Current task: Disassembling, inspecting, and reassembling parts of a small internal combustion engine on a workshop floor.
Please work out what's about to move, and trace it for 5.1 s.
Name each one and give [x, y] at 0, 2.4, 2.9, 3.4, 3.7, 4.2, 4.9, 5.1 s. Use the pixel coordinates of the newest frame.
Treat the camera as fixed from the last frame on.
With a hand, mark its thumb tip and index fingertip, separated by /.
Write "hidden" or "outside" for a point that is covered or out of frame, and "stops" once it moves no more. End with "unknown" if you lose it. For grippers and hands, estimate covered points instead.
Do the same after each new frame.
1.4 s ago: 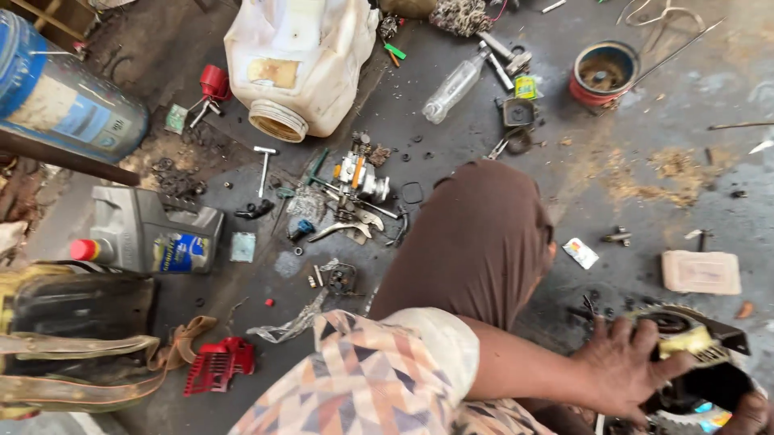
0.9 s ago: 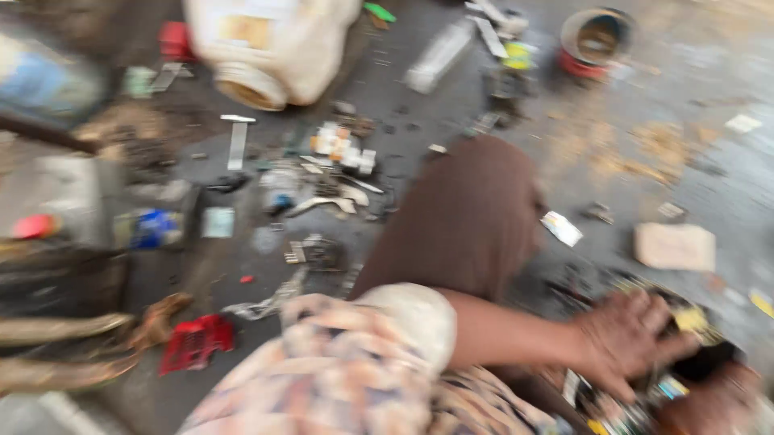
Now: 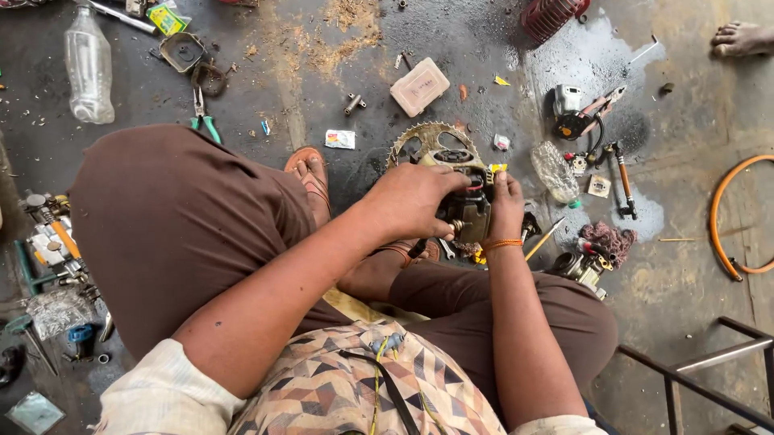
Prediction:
small engine block: [462, 193] [518, 208] [518, 208] [518, 208] [518, 208] [518, 208] [518, 208] [458, 158]
T-shaped spark plug wrench: outside outside outside outside outside [587, 214] [511, 196] [489, 197]
left hand: [447, 231]/[465, 180] [32, 335]/[34, 347] [91, 331]/[88, 357] [14, 348]/[7, 345] outside [594, 305]/[657, 285] [463, 198]/[477, 157] [433, 214]/[452, 192]

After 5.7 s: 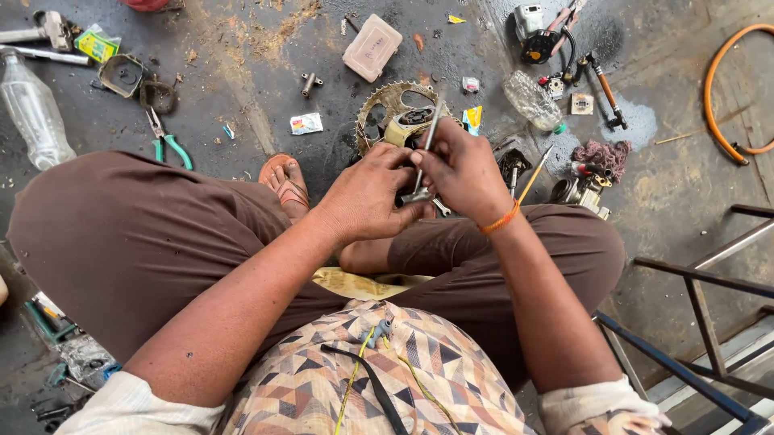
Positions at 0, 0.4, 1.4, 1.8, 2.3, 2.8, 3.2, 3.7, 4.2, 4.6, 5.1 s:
small engine block: [411, 130] [402, 130] [411, 123] [411, 123] [411, 123] [425, 147] [408, 140] [408, 140] [381, 137] [390, 127] [397, 131]
T-shaped spark plug wrench: [424, 160] [421, 149] [410, 220] [400, 136] [364, 166] [369, 133] [359, 134] [371, 136] [349, 163] [386, 134] [442, 160]
left hand: [420, 210]/[413, 177] [427, 191]/[414, 185] [432, 203]/[418, 213] [431, 157]/[418, 188] [399, 180]/[397, 199] [399, 158]/[393, 195] [382, 149]/[386, 178] [392, 164]/[378, 178] [344, 151]/[355, 161] [403, 181]/[380, 160] [397, 184]/[395, 164]
right hand: [417, 152]/[427, 148] [414, 143]/[422, 136] [342, 118]/[353, 81] [445, 118]/[454, 75] [435, 31]/outside [462, 112]/[450, 120] [447, 100]/[425, 107] [444, 94]/[442, 86] [385, 144]/[388, 104] [404, 110]/[401, 97] [417, 98]/[408, 91]

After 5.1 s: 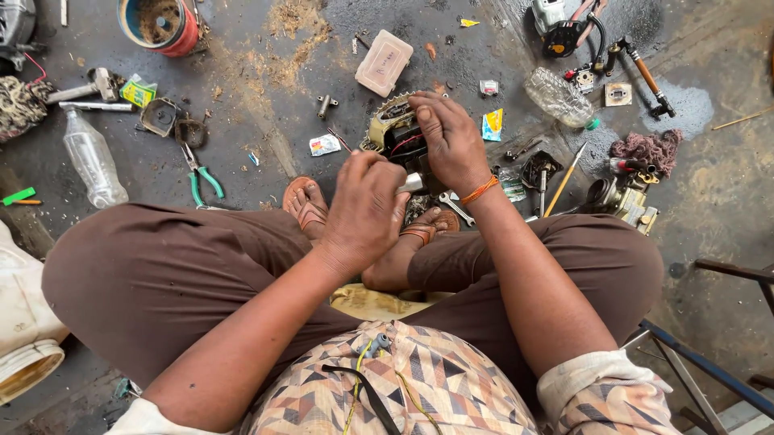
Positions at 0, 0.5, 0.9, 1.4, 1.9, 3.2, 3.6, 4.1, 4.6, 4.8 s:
T-shaped spark plug wrench: [405, 184] [412, 236] [422, 239] [433, 233] [439, 234] [312, 173] stops
left hand: [402, 196]/[396, 178] [392, 209]/[392, 195] [406, 217]/[396, 203] [416, 211]/[416, 181] [427, 224]/[435, 206] [405, 176]/[390, 154] [414, 189]/[406, 180] [415, 192]/[405, 165] [418, 185]/[401, 171] [417, 192]/[406, 171]

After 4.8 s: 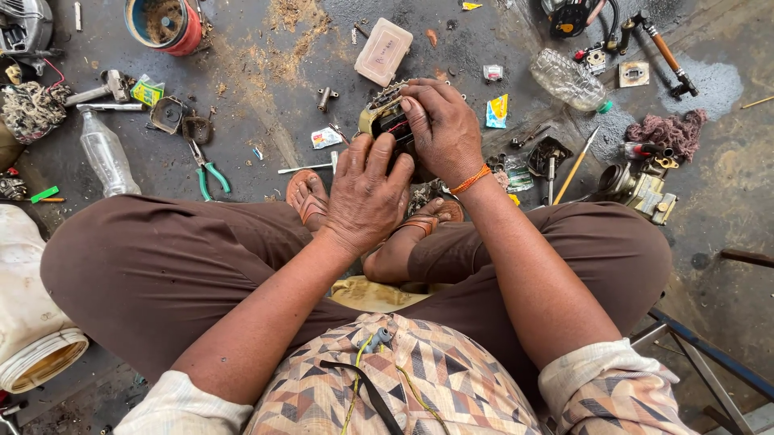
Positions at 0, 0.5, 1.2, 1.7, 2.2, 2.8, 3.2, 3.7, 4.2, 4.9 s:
small engine block: [388, 122] [388, 122] [388, 120] [385, 122] [385, 120] [384, 119] [394, 113] [426, 121] [397, 112] [375, 112]
spark plug: hidden hidden hidden hidden [406, 167] [409, 157] [412, 138] [486, 99] [604, 122] hidden
left hand: [411, 182]/[399, 160] [413, 179]/[392, 166] [416, 178]/[392, 165] [416, 180]/[393, 162] [416, 181]/[413, 161] [412, 174]/[421, 163] [418, 153]/[412, 132] [442, 152]/[423, 121] [480, 144]/[482, 95] [462, 118]/[448, 85]
right hand: [406, 101]/[404, 92] [405, 100]/[403, 92] [405, 102]/[403, 94] [406, 100]/[403, 93] [406, 101]/[404, 93] [407, 99]/[405, 91] [431, 81]/[422, 79] [514, 72]/[509, 82] [559, 132]/[580, 137] [408, 216]/[407, 200]

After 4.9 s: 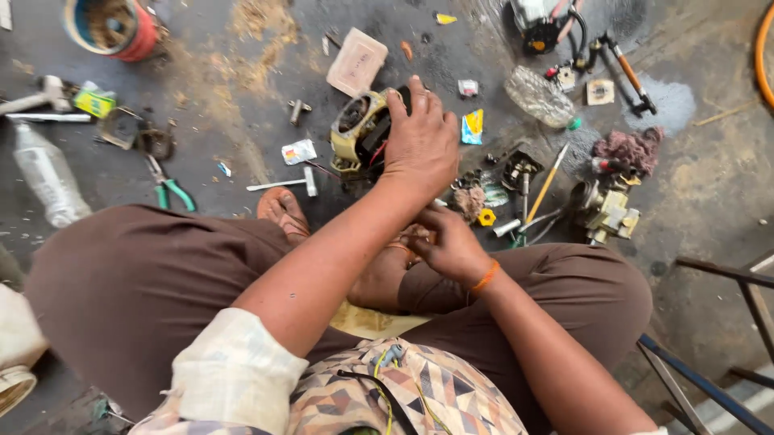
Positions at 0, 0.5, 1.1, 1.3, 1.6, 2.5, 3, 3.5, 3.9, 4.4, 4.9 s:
small engine block: [366, 135] [367, 134] [365, 150] [366, 144] [365, 132] [362, 152] [376, 139] [371, 145] [375, 121] stops
starter pull cord with handle: [421, 233] [444, 258] [414, 267] [591, 365] [423, 241] [563, 302] [403, 254] [390, 214] [380, 181] [403, 194] [403, 194]
left hand: [454, 145]/[439, 112] [448, 138]/[444, 101] [445, 139]/[448, 97] [445, 142]/[449, 99] [442, 138]/[445, 93] [439, 143]/[453, 92] [453, 136]/[469, 85] [458, 149]/[462, 89] [309, 137]/[276, 99] [288, 143]/[279, 135] [279, 79]/[270, 74]
right hand: [402, 239]/[400, 222] [441, 282]/[449, 269] [421, 300]/[419, 276] [416, 243]/[416, 224] [423, 248]/[419, 227] [489, 315]/[461, 278] [407, 264]/[393, 248] unknown

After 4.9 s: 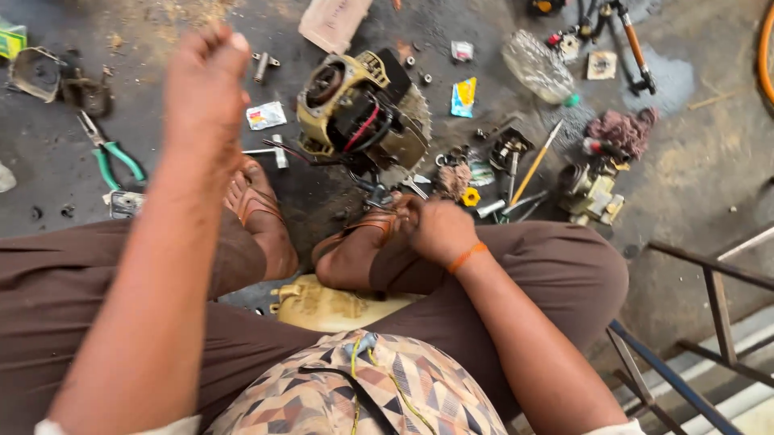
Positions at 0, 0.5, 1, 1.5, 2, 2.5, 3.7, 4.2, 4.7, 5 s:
small engine block: [357, 115] [357, 115] [384, 127] [401, 127] [393, 114] [374, 114] [365, 148] [359, 145] [373, 140] [379, 138]
small wad of cotton rag: [452, 180] [463, 178] [472, 122] [438, 136] [412, 89] [374, 113] hidden hidden [378, 105] [390, 93]
left hand: [241, 47]/[230, 37] [316, 87]/[312, 66] [372, 89]/[338, 47] [406, 109]/[389, 56] [388, 91]/[386, 52] [350, 63]/[387, 59] [355, 85]/[374, 79] [343, 75]/[377, 84] [340, 74]/[378, 82] [338, 68]/[380, 81]
right hand: [404, 227]/[411, 212] [423, 197]/[441, 182] [466, 128]/[482, 114] [445, 166]/[455, 154] [424, 112]/[430, 91] [385, 153]/[384, 110] [378, 134]/[377, 132] [370, 134]/[374, 133] [384, 122]/[385, 119] [405, 109]/[403, 102]

